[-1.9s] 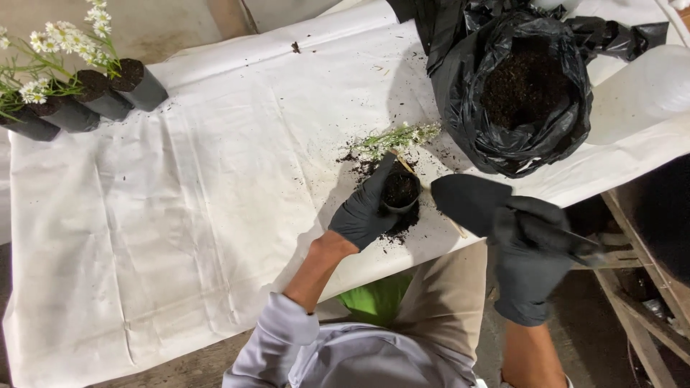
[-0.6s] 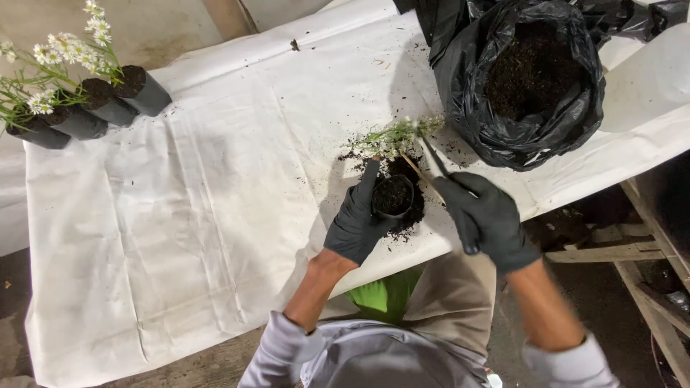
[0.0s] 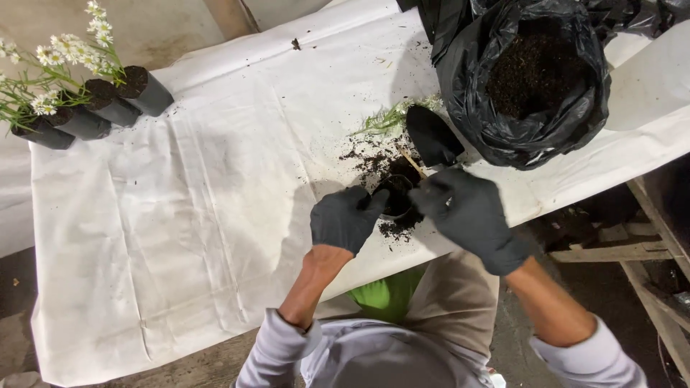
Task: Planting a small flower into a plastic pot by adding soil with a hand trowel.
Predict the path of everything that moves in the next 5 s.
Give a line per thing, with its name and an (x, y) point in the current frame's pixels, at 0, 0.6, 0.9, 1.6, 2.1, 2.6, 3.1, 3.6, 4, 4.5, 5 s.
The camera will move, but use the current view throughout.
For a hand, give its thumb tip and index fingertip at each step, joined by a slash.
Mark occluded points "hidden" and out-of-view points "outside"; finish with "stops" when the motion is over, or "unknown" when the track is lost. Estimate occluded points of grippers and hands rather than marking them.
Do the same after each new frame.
black hand trowel: (442, 149) (442, 149) (442, 149) (442, 149) (444, 157) (472, 161) (451, 157) (524, 164) (490, 208) (450, 219) (438, 216)
small black plastic pot: (395, 198) (390, 204) (389, 202) (383, 203) (380, 204) (382, 205) (385, 206) (378, 206) stops
left hand: (383, 196)/(369, 203) (381, 195)/(366, 204) (381, 197)/(366, 216) (371, 199)/(344, 227) (393, 226)/(360, 163) (381, 197)/(367, 165) (375, 190)/(372, 175) (381, 238)/(365, 173) (387, 224)/(362, 173) (394, 225)/(367, 173) (395, 228)/(365, 174)
right hand: (419, 189)/(428, 181) (402, 188)/(411, 186) (399, 182)/(402, 179) (404, 180)/(408, 172) (452, 208)/(470, 185) (497, 180)/(516, 161) (452, 159)/(464, 137) (548, 141)/(549, 145) (495, 209)/(496, 194) (429, 207)/(446, 205) (422, 208)/(434, 205)

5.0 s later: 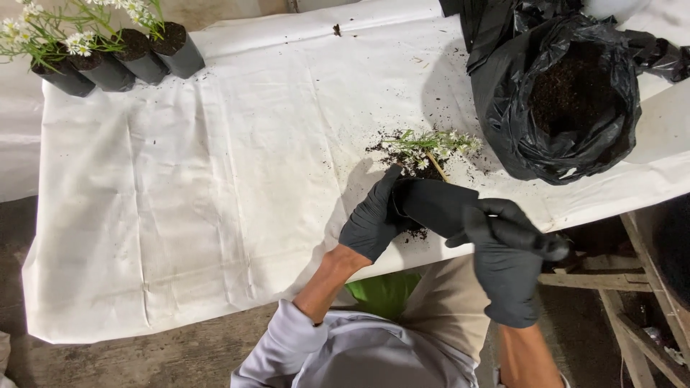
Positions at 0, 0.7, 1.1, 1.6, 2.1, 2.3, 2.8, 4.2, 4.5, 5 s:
black hand trowel: (469, 216) (508, 217) (498, 228) (485, 224) (470, 213) (475, 217) (501, 226) (517, 233) (503, 235) (462, 232)
small black plastic pot: (404, 199) (408, 196) (411, 200) (411, 198) (405, 198) (404, 197) (410, 191) (417, 190) (417, 188) (408, 190)
left hand: (418, 224)/(396, 166) (402, 216)/(401, 164) (425, 223)/(411, 156) (434, 222)/(413, 155) (416, 240)/(406, 154) (419, 233)/(406, 154) (400, 215)/(406, 160) (404, 210)/(409, 160) (412, 209)/(410, 160) (407, 217)/(394, 165)
right hand: (458, 204)/(467, 204) (506, 213)/(510, 211) (496, 222)/(498, 218) (471, 207)/(480, 208) (459, 200)/(464, 197) (470, 211)/(467, 215) (492, 227)/(501, 223) (518, 232)/(528, 224) (498, 234)/(506, 227) (455, 243)/(466, 228)

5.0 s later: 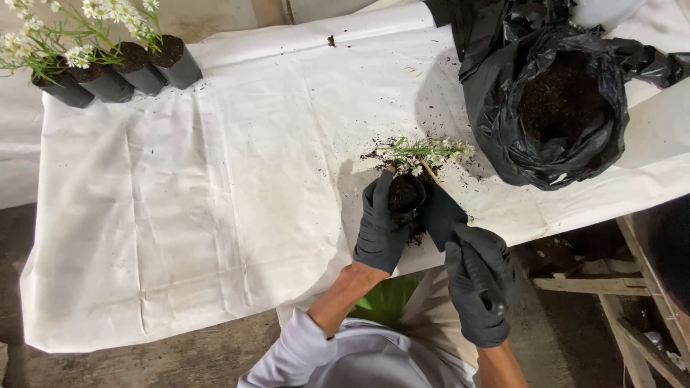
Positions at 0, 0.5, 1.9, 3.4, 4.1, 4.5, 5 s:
black hand trowel: (458, 237) (506, 230) (475, 208) (471, 226) (480, 222) (478, 204) (543, 214)
left hand: (404, 223)/(390, 171) (401, 217)/(393, 160) (406, 214)/(396, 159) (401, 219)/(399, 173) (405, 217)/(409, 184) (413, 214)/(402, 176) (408, 221)/(405, 176)
right hand: (451, 248)/(462, 234) (505, 227)/(520, 233) (484, 193)/(481, 204) (470, 231)/(478, 221) (463, 221)/(475, 217) (468, 193)/(478, 189) (547, 204)/(559, 212)

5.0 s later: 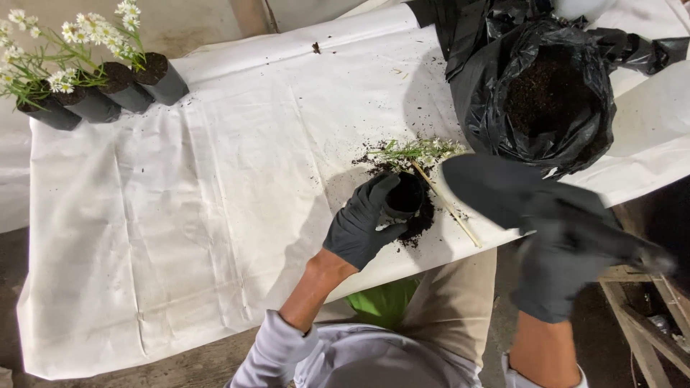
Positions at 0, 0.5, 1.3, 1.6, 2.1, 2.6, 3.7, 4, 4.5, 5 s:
black hand trowel: (534, 210) (503, 243) (469, 269) (483, 274) (471, 233) (610, 194) (604, 141) (623, 167) (511, 203) (492, 203)
left hand: (401, 225)/(396, 180) (397, 222)/(378, 172) (417, 262)/(407, 235) (417, 273)/(421, 235) (400, 217)/(377, 168) (414, 213)/(387, 170) (422, 218)/(416, 193) (412, 219)/(400, 187) (410, 220)/(388, 180) (405, 220)/(385, 172)
right hand: (537, 201)/(549, 207) (500, 255)/(509, 240) (465, 273)/(468, 266) (489, 280)/(488, 271) (474, 273)/(474, 257) (611, 204)/(632, 200) (600, 138)/(606, 126) (619, 167)/(624, 154) (517, 200)/(519, 195) (479, 196)/(484, 192)

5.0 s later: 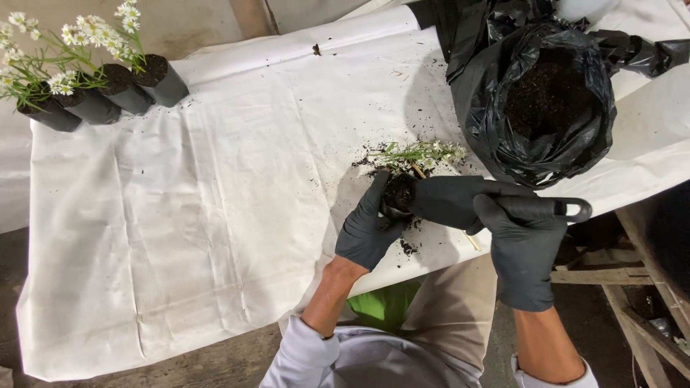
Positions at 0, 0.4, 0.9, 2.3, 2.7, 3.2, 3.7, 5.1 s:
black hand trowel: (491, 205) (485, 207) (479, 203) (464, 198) (467, 198) (470, 199) (476, 202) (475, 216)
left hand: (403, 221)/(384, 173) (402, 220)/(381, 171) (399, 221)/(383, 172) (398, 219)/(383, 173) (396, 216)/(380, 168) (397, 221)/(382, 173) (415, 218)/(392, 160) (413, 220)/(392, 160)
right hand: (478, 197)/(482, 193) (479, 200)/(489, 193) (469, 189)/(486, 186) (453, 181)/(453, 177) (459, 173)/(462, 181) (463, 180)/(464, 185) (469, 183)/(484, 177) (459, 201)/(473, 202)

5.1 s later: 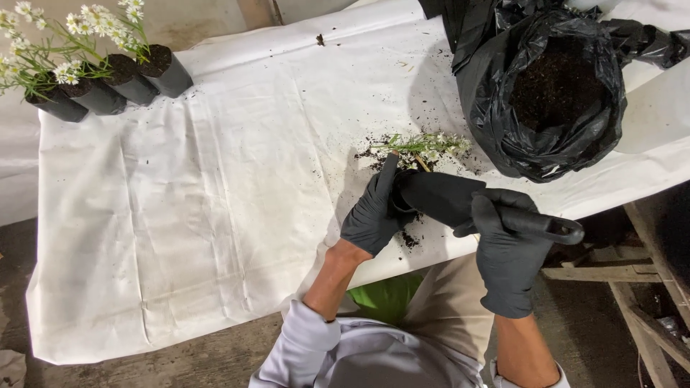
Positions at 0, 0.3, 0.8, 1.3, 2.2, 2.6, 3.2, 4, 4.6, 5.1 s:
black hand trowel: (480, 208) (473, 210) (467, 207) (476, 210) (467, 208) (481, 212) (474, 213) (477, 215) (465, 215) (475, 213)
right hand: (464, 193)/(478, 194) (456, 202)/(469, 200) (453, 197)/(454, 202) (460, 197)/(471, 197) (460, 198)/(463, 202) (465, 195)/(476, 196) (464, 199)/(471, 203) (461, 204)/(472, 201) (456, 207)/(459, 212) (465, 199)/(473, 201)

